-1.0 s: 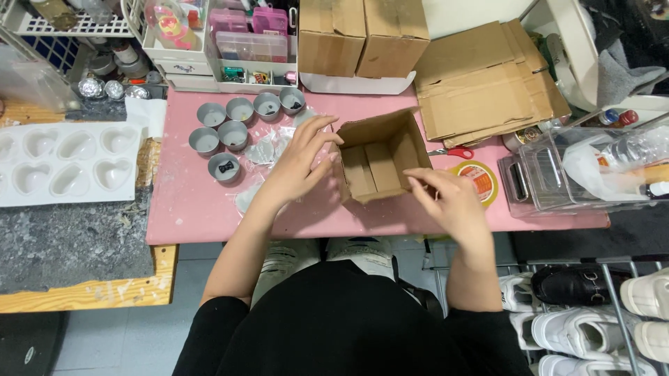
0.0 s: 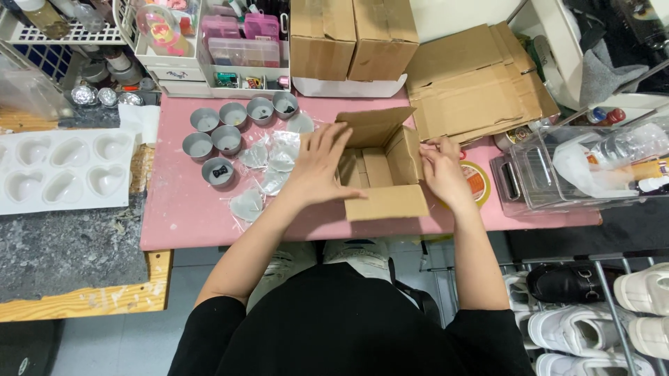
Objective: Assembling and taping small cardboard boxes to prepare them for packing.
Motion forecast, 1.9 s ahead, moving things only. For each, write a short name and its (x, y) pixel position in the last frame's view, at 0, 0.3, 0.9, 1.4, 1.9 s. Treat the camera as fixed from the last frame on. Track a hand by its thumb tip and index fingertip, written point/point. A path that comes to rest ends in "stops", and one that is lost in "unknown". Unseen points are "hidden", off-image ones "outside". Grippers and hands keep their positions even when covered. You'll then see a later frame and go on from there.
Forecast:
left hand: (365, 198)/(346, 128) (361, 208)/(350, 126) (364, 203)/(355, 134) (359, 194)/(344, 129) (362, 190)/(353, 160)
right hand: (425, 158)/(422, 150) (402, 164)/(414, 150) (386, 98)/(392, 98) (354, 132)/(373, 122) (353, 123)/(361, 112)

